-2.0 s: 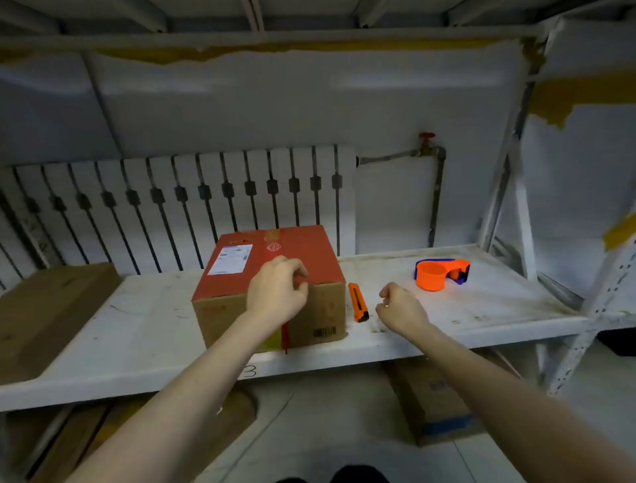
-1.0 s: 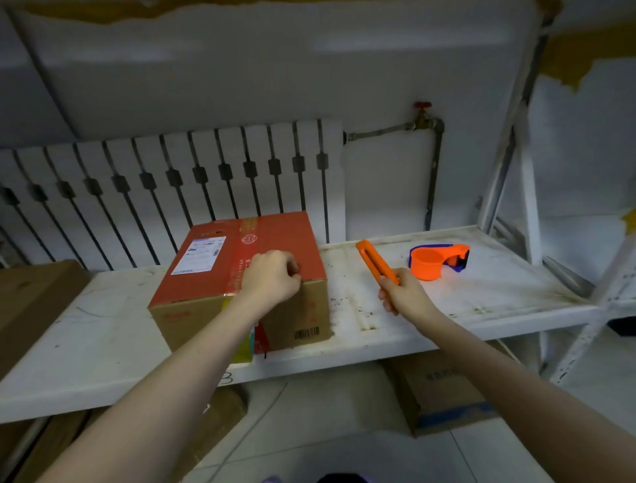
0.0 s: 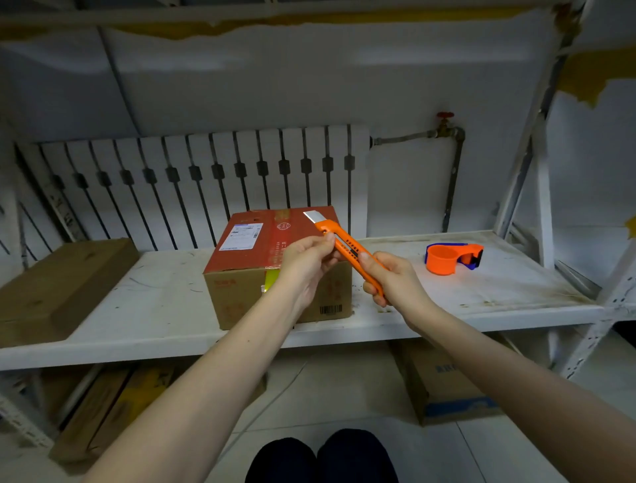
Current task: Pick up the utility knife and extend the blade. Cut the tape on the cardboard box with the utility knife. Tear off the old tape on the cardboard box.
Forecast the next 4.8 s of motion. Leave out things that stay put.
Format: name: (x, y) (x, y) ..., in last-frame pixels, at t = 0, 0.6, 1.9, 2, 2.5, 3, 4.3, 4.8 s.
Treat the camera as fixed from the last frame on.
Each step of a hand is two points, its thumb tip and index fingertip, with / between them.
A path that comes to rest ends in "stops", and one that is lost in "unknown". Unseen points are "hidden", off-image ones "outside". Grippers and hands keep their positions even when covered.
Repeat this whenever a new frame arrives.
orange utility knife: (349, 253) (298, 232) (315, 274) (324, 280) (342, 277) (312, 239) (319, 239) (319, 239)
yellow tape roll: (270, 281) (270, 281) (274, 334) (275, 335) (274, 335) (273, 333) (225, 231) (208, 240)
left hand: (334, 238)/(342, 243) (263, 248)/(256, 255) (281, 297)/(279, 297) (280, 300)/(276, 299) (285, 303)/(279, 302) (282, 300)/(279, 301) (247, 239)/(241, 219) (249, 252)/(230, 209)
right hand: (361, 252)/(353, 267) (301, 245)/(306, 255) (323, 279)/(325, 274) (332, 284)/(338, 280) (349, 281)/(355, 274) (319, 241)/(320, 221) (311, 277)/(298, 271) (292, 285)/(291, 275)

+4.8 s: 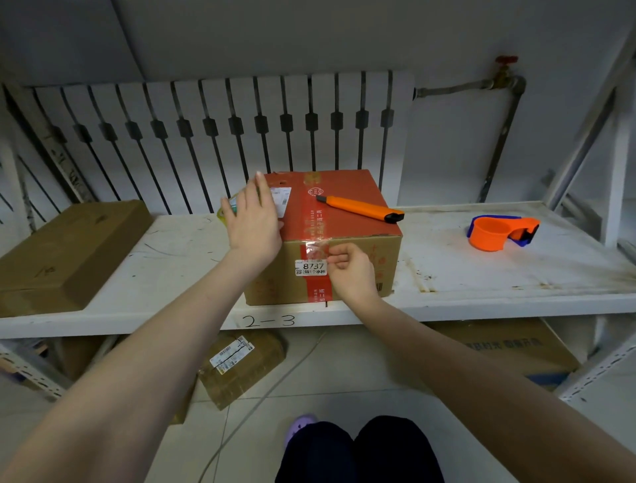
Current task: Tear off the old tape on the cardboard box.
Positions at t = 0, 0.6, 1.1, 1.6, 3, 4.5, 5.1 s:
yellow tape roll: (235, 207) (247, 219) stops
left hand: (282, 222)/(260, 171) (315, 233)/(314, 228) (317, 246)/(312, 232) (307, 258)/(309, 234) (314, 250)/(312, 233) (317, 255)/(306, 219) (311, 246)/(307, 221)
right hand: (331, 261)/(330, 250) (322, 251)/(325, 271) (322, 260)/(325, 271) (319, 240)/(333, 229) (327, 260)/(334, 234) (318, 247)/(320, 217) (314, 247)/(312, 219)

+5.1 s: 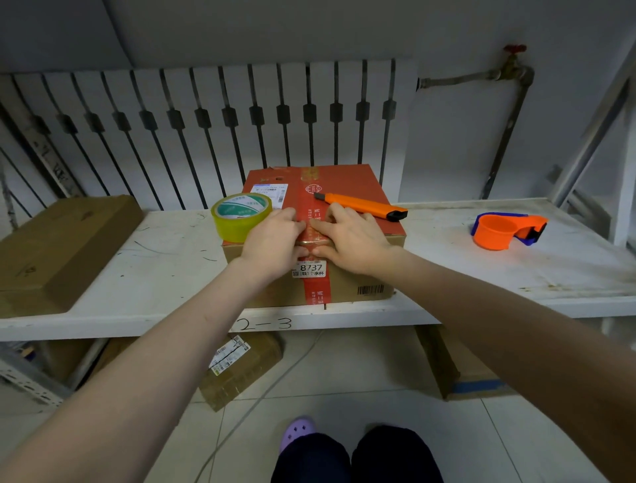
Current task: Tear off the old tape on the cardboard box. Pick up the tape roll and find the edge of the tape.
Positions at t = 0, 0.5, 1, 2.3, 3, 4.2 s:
yellow tape roll: (241, 216) (241, 216) (300, 196) (341, 195) (335, 221) (336, 213)
left hand: (308, 246)/(304, 219) (300, 232)/(297, 191) (295, 204)/(290, 190) (342, 212)/(339, 189) (337, 235)/(332, 214) (333, 220)/(329, 202)
right hand: (311, 247)/(310, 217) (343, 253)/(330, 220) (344, 197)/(342, 173) (350, 196)/(369, 146) (344, 219)/(350, 178) (355, 178)/(357, 180)

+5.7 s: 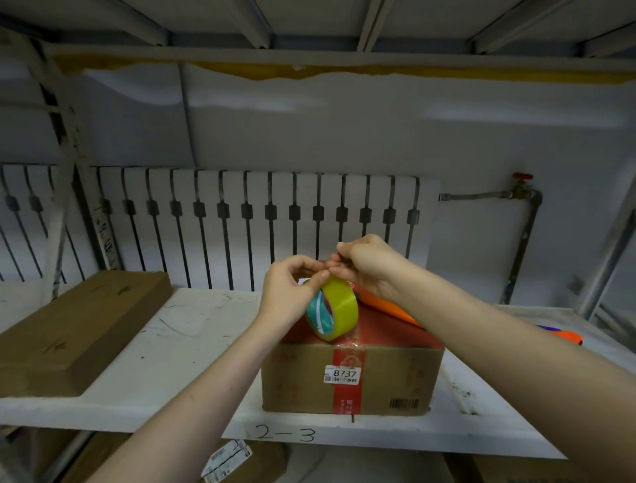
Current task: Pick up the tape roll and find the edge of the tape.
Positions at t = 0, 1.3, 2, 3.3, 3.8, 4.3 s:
right hand: (336, 245)/(331, 257) (359, 249)/(342, 252) (323, 260)/(331, 269) (328, 280)/(340, 273) (332, 280)/(337, 275) (332, 276)/(334, 277)

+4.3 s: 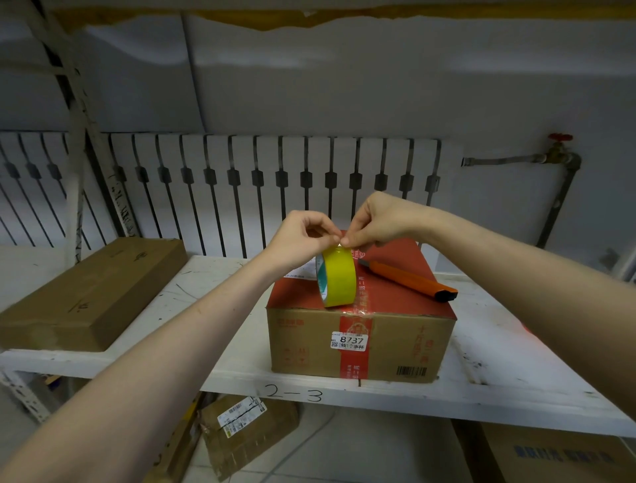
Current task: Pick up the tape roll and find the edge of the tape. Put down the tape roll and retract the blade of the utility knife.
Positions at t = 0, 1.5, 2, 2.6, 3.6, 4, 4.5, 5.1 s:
yellow tape roll: (336, 276) (337, 275) (337, 276) (338, 273) (385, 270) (493, 284) (548, 322) (524, 333)
left hand: (337, 236)/(341, 236) (356, 230)/(345, 235) (341, 233)/(337, 236) (318, 217)/(326, 222) (399, 259)/(400, 251) (495, 255)/(493, 260) (464, 272)/(466, 272) (393, 281)/(401, 280)
right hand: (340, 243)/(343, 244) (347, 233)/(354, 238) (340, 232)/(351, 241) (343, 234)/(346, 238) (437, 297)/(419, 282) (508, 328)/(509, 315) (546, 346)/(543, 328) (471, 272)/(463, 266)

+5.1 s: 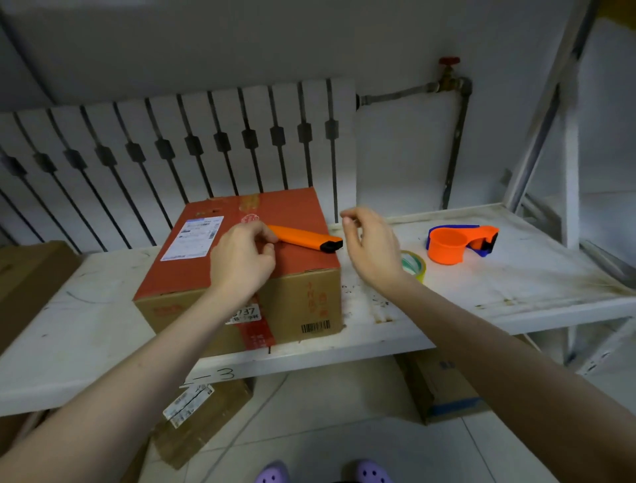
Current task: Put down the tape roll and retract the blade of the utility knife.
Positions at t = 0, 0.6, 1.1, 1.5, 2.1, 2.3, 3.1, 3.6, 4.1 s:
orange utility knife: (301, 238) (309, 216) (257, 232) (260, 237) (262, 247) (253, 238) (282, 247) (268, 248) (302, 236)
left hand: (270, 242)/(278, 240) (217, 251)/(224, 256) (197, 200)/(224, 221) (196, 208)/(224, 221) (198, 213)/(217, 231) (192, 204)/(210, 218) (236, 220)/(250, 226) (224, 224)/(232, 237) (269, 222)/(274, 229)
right hand: (348, 217)/(344, 212) (321, 220)/(320, 233) (235, 226)/(239, 284) (238, 253)/(237, 286) (243, 286)/(230, 298) (241, 266)/(255, 308) (292, 272)/(287, 292) (308, 310)/(286, 262) (332, 288)/(331, 250)

